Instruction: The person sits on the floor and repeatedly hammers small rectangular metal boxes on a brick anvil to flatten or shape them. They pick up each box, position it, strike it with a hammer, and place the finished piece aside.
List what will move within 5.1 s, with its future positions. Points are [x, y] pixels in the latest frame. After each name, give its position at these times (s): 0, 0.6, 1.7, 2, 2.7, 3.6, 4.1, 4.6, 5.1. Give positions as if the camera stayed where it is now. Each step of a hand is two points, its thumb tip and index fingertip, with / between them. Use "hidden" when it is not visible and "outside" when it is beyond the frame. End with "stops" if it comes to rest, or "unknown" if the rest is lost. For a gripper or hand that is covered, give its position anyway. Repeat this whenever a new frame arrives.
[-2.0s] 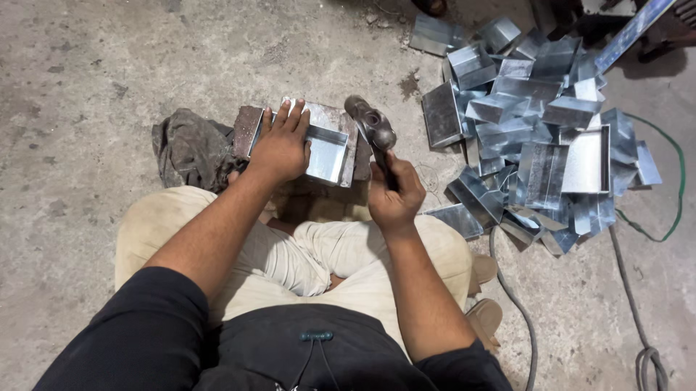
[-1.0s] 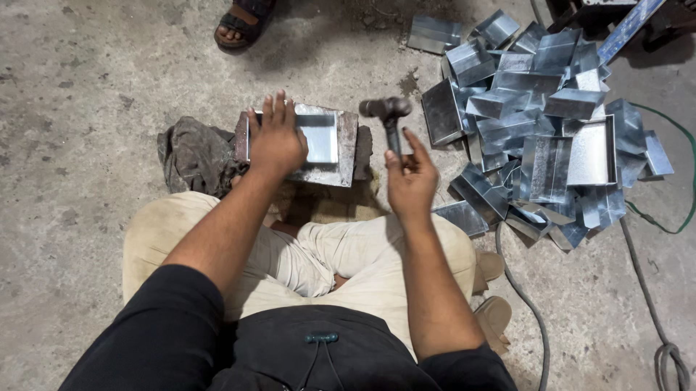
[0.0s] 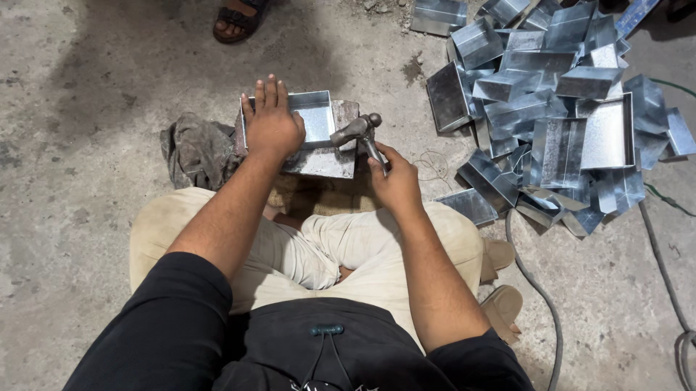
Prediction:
ball-peen hammer: [368, 142] [377, 150] [396, 116] [364, 126] [388, 118] [380, 151] stops
open rectangular sheet-metal box: [288, 121] [287, 133] [312, 96] [308, 96] [286, 146] [288, 128] [286, 127] [292, 128] [287, 135]
left hand: [292, 116]/[277, 79] [315, 146]/[286, 94] [329, 142]/[284, 73] [329, 144]/[281, 72] [298, 133]/[281, 108] [323, 128]/[285, 98] [278, 154]/[316, 122] [274, 126]/[229, 95] [262, 134]/[263, 120]
right hand: [371, 160]/[377, 143] [378, 169]/[383, 154] [398, 155]/[405, 132] [379, 155]/[383, 131] [379, 144]/[388, 127] [380, 173]/[386, 150] stops

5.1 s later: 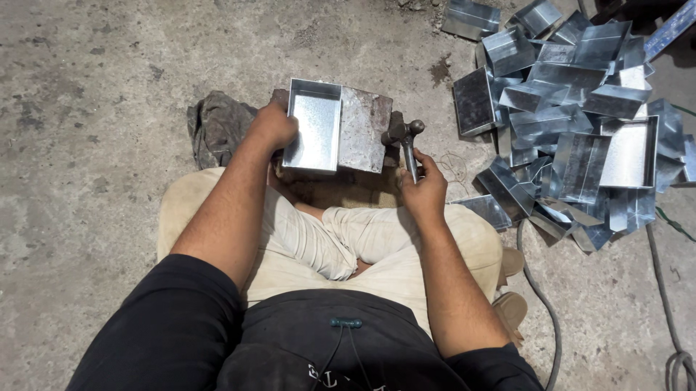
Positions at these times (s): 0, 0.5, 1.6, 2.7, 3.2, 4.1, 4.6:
ball-peen hammer: [408, 151] [409, 151] [398, 139] [502, 49] [367, 82] [407, 179] [413, 164]
open rectangular sheet-metal box: [313, 126] [319, 136] [315, 139] [368, 127] [360, 129] [331, 133] [313, 129]
left hand: [289, 123]/[289, 109] [302, 125]/[290, 115] [326, 132]/[321, 110] [343, 126]/[340, 95] [342, 123]/[337, 94] [315, 116]/[314, 92] [335, 121]/[323, 94]
right hand: [404, 171]/[413, 150] [406, 171]/[414, 149] [395, 158]/[406, 142] [447, 79]/[479, 48] [380, 112]/[380, 76] [399, 179]/[406, 163] [403, 177]/[419, 153]

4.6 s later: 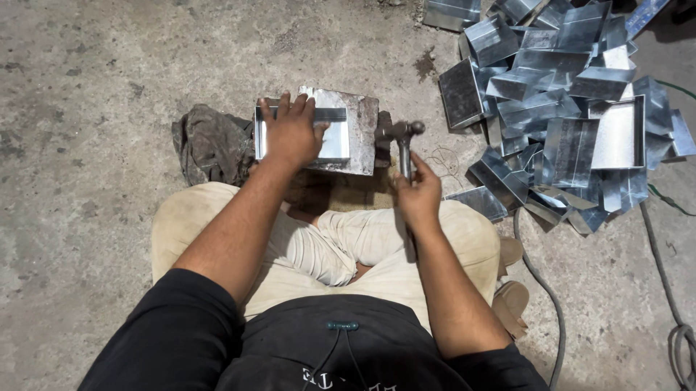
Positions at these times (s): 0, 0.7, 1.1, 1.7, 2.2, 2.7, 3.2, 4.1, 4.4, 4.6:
ball-peen hammer: [405, 161] [379, 149] [385, 158] [391, 156] [390, 156] [384, 159] [378, 139] [378, 172] [372, 172] [368, 175]
open rectangular sheet-metal box: [303, 134] [303, 128] [303, 128] [303, 133] [298, 135] [305, 139] [310, 146] [301, 113] stops
left hand: [324, 125]/[310, 99] [323, 122]/[308, 90] [325, 119]/[303, 89] [326, 162]/[303, 103] [324, 168]/[301, 96] [314, 177]/[321, 110] [324, 185]/[325, 109] [320, 148]/[310, 83] [299, 126]/[305, 79] [300, 129]/[304, 82]
right hand: [396, 174]/[410, 150] [384, 172]/[390, 152] [389, 179]/[393, 158] [390, 175]/[398, 156] [390, 174]/[396, 155] [384, 176]/[391, 156] [378, 159]/[383, 148] [370, 172]/[376, 155] [366, 175]/[375, 154] [364, 181]/[374, 156]

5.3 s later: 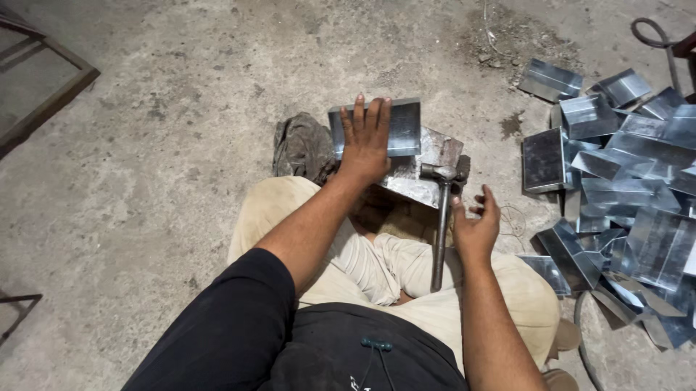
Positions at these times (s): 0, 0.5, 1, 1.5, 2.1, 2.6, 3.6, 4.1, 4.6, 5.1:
open rectangular sheet-metal box: [375, 128] [377, 130] [396, 106] [405, 110] [404, 148] [417, 181] [435, 144] [414, 136] [415, 154] [419, 156]
left hand: [378, 152]/[383, 100] [379, 154]/[384, 98] [413, 154]/[374, 88] [407, 151]/[378, 83] [394, 185]/[410, 117] [395, 214]/[442, 160] [416, 153]/[418, 146] [395, 143]/[395, 127] [395, 153]/[389, 141] [401, 153]/[385, 144]
right hand: [453, 201]/[482, 185] [456, 194]/[473, 182] [439, 196]/[452, 186] [438, 196]/[453, 186] [451, 184]/[462, 170] [444, 194]/[455, 175] [450, 203]/[476, 184] [460, 199]/[469, 190] [454, 202]/[439, 192] [446, 202]/[433, 201]

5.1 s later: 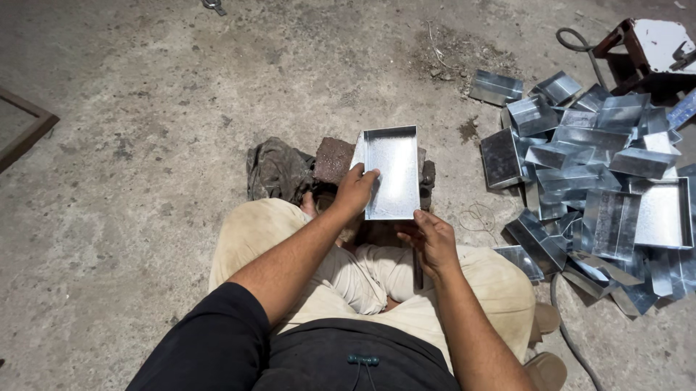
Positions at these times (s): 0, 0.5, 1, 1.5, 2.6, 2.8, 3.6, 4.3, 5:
ball-peen hammer: [418, 250] [418, 250] [418, 250] [418, 250] [476, 156] [416, 163] [419, 190] [449, 206] [425, 167]
open rectangular sheet-metal box: [390, 174] [415, 167] [467, 176] [395, 176] [346, 148] [349, 153] [354, 157] [362, 156] [354, 163]
left hand: [374, 172]/[359, 166] [363, 158]/[374, 169] [393, 159]/[382, 149] [366, 165]/[364, 154] [355, 152]/[362, 148] [355, 155]/[362, 151] [371, 162]/[356, 131] [344, 171]/[361, 137] [376, 207]/[362, 141]
right hand: [419, 213]/[407, 214] [430, 208]/[417, 206] [452, 210]/[438, 212] [416, 220]/[429, 198] [461, 195]/[480, 173] [426, 191]/[433, 167] [419, 215]/[427, 193] [439, 222]/[452, 205] [416, 198]/[425, 182]

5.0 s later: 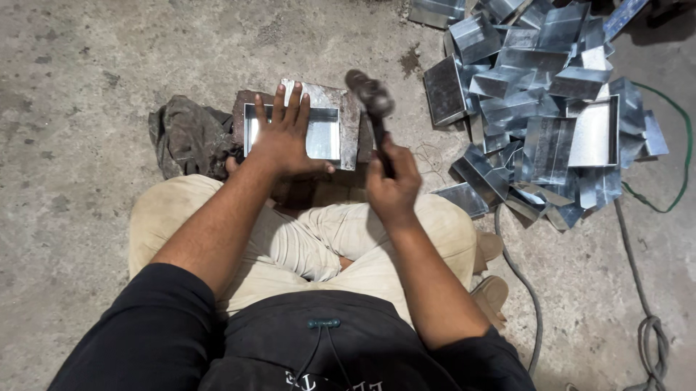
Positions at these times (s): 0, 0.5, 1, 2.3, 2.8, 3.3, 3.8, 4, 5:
ball-peen hammer: [377, 123] [393, 144] [366, 159] [374, 175] stops
open rectangular sheet-metal box: [291, 133] [292, 129] [293, 99] [676, 86] [586, 177] stops
left hand: [331, 171]/[304, 96] [319, 163]/[308, 94] [332, 116]/[313, 86] [340, 149]/[330, 87] [323, 145]/[310, 92] [318, 145]/[305, 92] [300, 137]/[274, 91] [297, 126]/[265, 87] [278, 113]/[242, 84]
right hand: [372, 158]/[380, 139] [383, 159]/[394, 140] [361, 169]/[368, 152] [617, 104]/[588, 103] [460, 373]/[447, 363] [424, 301]/[424, 297] [397, 163]/[398, 163] [393, 163]/[396, 162] [386, 168]/[388, 165]

